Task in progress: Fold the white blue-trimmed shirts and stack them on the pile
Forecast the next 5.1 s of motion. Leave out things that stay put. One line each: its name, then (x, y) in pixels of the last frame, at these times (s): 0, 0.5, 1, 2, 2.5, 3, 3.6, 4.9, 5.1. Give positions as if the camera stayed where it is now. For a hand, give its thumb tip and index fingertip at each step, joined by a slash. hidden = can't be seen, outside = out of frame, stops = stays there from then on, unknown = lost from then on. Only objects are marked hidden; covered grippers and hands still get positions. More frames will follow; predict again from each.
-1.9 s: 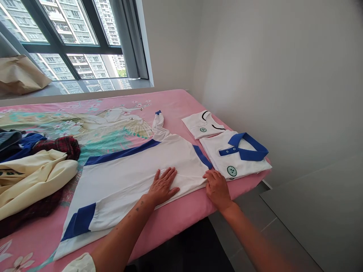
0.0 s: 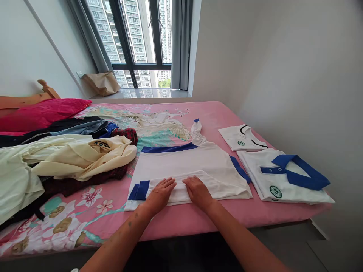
left hand: (168, 190)/(175, 183) (172, 194)/(173, 182) (167, 199)/(166, 180) (208, 183)/(211, 174) (213, 191)/(210, 173) (207, 192)/(205, 176) (158, 192)/(156, 178) (145, 154)/(148, 147) (145, 153)/(149, 146)
right hand: (188, 185)/(182, 180) (182, 187)/(184, 175) (197, 189)/(198, 174) (248, 189)/(243, 185) (241, 195)/(233, 195) (230, 193)/(222, 187) (195, 189)/(193, 177) (196, 129)/(197, 128) (200, 124)/(202, 124)

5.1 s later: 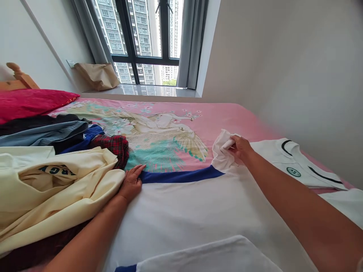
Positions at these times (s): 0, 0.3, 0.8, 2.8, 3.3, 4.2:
white long-sleeved shirt with blue trim: (201, 219) (215, 247) outside outside outside outside
left hand: (137, 180)/(145, 167) (129, 183)/(137, 178) (113, 245)/(126, 237) (114, 266)/(123, 252) outside outside
right hand: (229, 137)/(231, 136) (281, 144)/(280, 144) outside outside outside outside

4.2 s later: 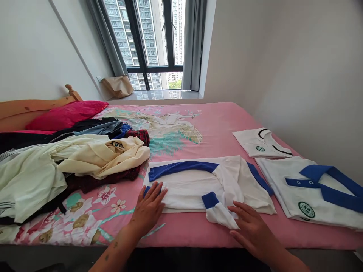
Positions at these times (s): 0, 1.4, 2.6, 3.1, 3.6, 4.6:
left hand: (159, 203)/(164, 190) (154, 197)/(156, 189) (210, 173)/(211, 171) (180, 171)/(174, 171) unknown
right hand: (235, 230)/(237, 231) (260, 209)/(259, 194) (213, 167)/(211, 165) (208, 173)/(210, 165) (208, 175)/(207, 167) (202, 171)/(195, 168)

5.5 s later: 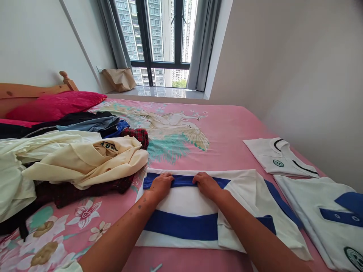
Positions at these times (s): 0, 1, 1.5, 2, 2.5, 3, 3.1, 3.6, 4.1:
white long-sleeved shirt with blue trim: (213, 209) (214, 210) (212, 208) (213, 208) (214, 210) (242, 231) (250, 240) (228, 216) (224, 212)
left hand: (169, 180)/(173, 180) (171, 178)/(178, 174) (157, 176)/(158, 169) (172, 179)/(166, 171) (169, 224)/(170, 200) outside/(282, 269) outside/(273, 258) (166, 216)/(164, 208) (154, 209)/(152, 201)
right hand: (203, 181)/(195, 182) (192, 177)/(189, 170) (209, 175)/(210, 168) (211, 176)/(214, 170) (305, 254)/(305, 233) outside outside outside/(286, 259) outside/(288, 264)

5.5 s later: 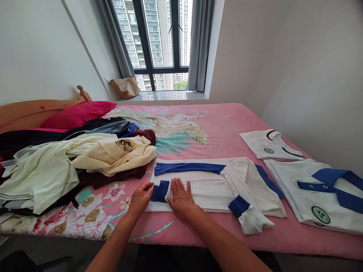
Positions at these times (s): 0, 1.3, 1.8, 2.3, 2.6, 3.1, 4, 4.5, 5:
white long-sleeved shirt with blue trim: (213, 186) (222, 186) (216, 182) (213, 183) (212, 183) (212, 181) (212, 183) (212, 183) (213, 187)
left hand: (154, 187)/(154, 184) (249, 222)/(249, 218) (236, 238)/(249, 225) (226, 219)/(225, 225) (228, 178)/(227, 184) (227, 173)/(223, 178) (228, 179)/(222, 181) (230, 195)/(224, 195) (236, 224)/(231, 226)
right hand: (167, 197)/(171, 182) (277, 208)/(267, 202) (251, 171)/(242, 166) (258, 171)/(254, 174) (250, 178)/(252, 187) (253, 170)/(252, 180) (255, 191)/(258, 199) (252, 213)/(256, 223) (248, 232)/(251, 241)

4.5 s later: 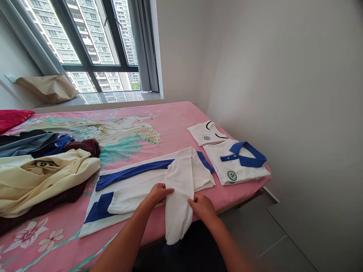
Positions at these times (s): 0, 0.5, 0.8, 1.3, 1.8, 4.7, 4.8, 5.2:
left hand: (173, 189)/(167, 191) (176, 213)/(174, 217) (174, 225)/(170, 218) (170, 235)/(167, 218) (173, 254)/(180, 238) (116, 183)/(112, 184) (117, 185)/(112, 183) (111, 183)/(105, 180)
right hand: (191, 198)/(194, 205) (187, 216)/(191, 222) (188, 224)/(188, 228) (185, 242)/(183, 235) (187, 243)/(183, 239) (152, 187)/(160, 179) (154, 190)/(161, 180) (169, 179)/(166, 178)

